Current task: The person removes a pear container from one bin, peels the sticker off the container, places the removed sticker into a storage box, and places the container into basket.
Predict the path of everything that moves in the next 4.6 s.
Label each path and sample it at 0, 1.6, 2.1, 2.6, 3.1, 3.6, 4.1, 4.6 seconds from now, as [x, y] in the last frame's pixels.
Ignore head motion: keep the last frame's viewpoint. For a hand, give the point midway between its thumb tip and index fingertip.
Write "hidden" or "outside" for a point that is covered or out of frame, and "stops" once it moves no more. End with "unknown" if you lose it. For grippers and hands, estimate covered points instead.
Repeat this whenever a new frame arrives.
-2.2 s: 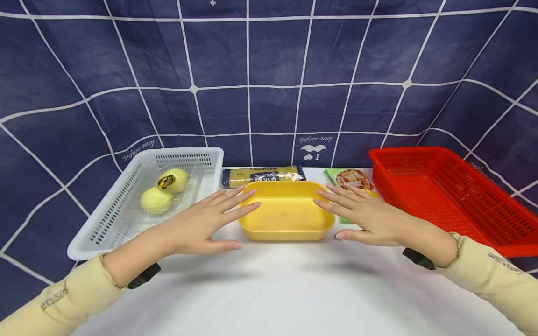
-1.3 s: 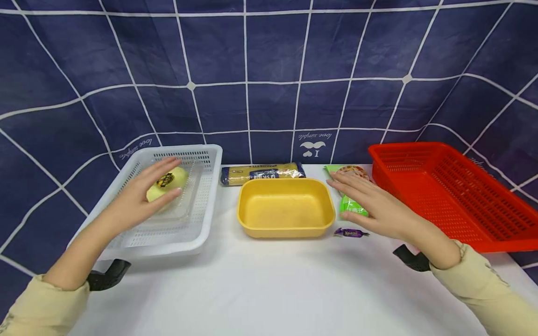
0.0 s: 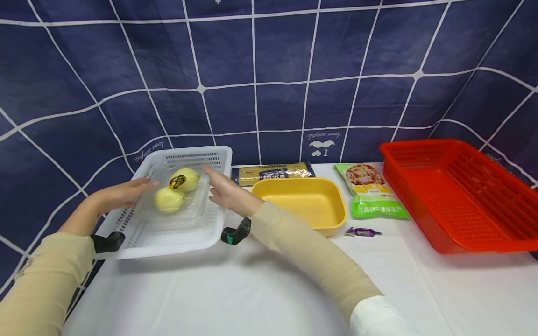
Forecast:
clear plastic pear container: [177, 191] [178, 192] [179, 190] [180, 189] [175, 185] [171, 174] [209, 175] [259, 201]
round fruit label sticker: [177, 181] [180, 180] [181, 179] [180, 180] [176, 173] [175, 160] [212, 159] [258, 181]
right hand: [198, 169] [194, 195] [197, 192] [196, 188] [191, 180] [197, 165] [242, 165] [295, 184]

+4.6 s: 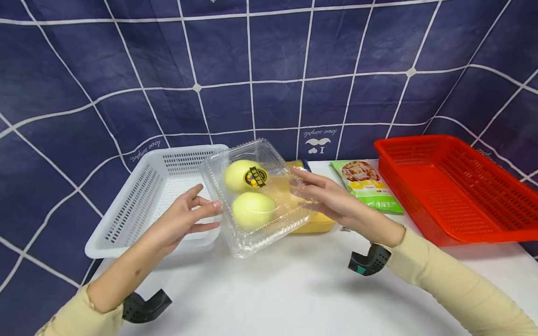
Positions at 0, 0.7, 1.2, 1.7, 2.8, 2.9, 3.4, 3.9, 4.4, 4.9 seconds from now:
clear plastic pear container: [257, 196] [298, 250] [300, 264] [303, 272] [297, 271] [298, 271] [299, 269] [304, 268] stops
round fruit label sticker: [256, 177] [298, 228] [303, 244] [302, 258] [293, 254] [294, 254] [296, 251] [300, 252] stops
left hand: [203, 195] [234, 256] [230, 278] [238, 291] [232, 298] [232, 297] [236, 301] [241, 310] [237, 304] [273, 242]
right hand: [292, 181] [332, 216] [334, 223] [328, 232] [324, 231] [332, 232] [337, 230] stops

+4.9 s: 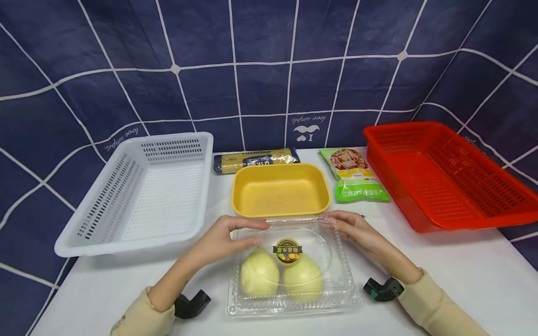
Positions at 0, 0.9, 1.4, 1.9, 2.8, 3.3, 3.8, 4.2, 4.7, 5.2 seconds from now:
left hand: [259, 238] [259, 239] [289, 249] [297, 256] [298, 254] [298, 252] [299, 252] [299, 251] [297, 253] [296, 255]
right hand: [325, 222] [307, 239] [305, 234] [310, 225] stops

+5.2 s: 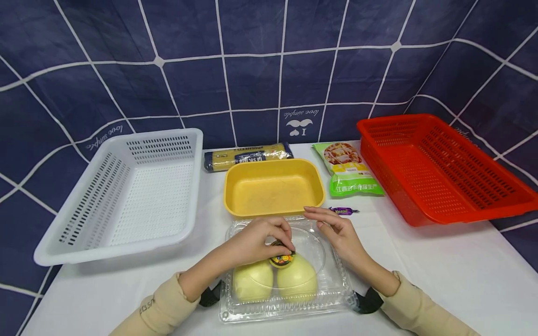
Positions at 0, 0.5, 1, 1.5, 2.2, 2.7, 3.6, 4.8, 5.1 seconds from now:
left hand: [291, 256] [291, 258] [286, 260] [264, 256] [264, 258] [264, 256] [267, 257] stops

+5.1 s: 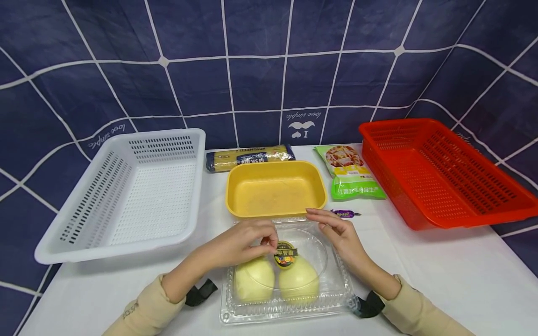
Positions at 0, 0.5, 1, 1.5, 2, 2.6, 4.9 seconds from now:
round fruit label sticker: [285, 254] [285, 254] [287, 252] [284, 234] [279, 144] [294, 173] [284, 201]
left hand: [273, 255] [274, 257] [274, 254] [270, 233] [261, 147] [284, 169] [230, 261]

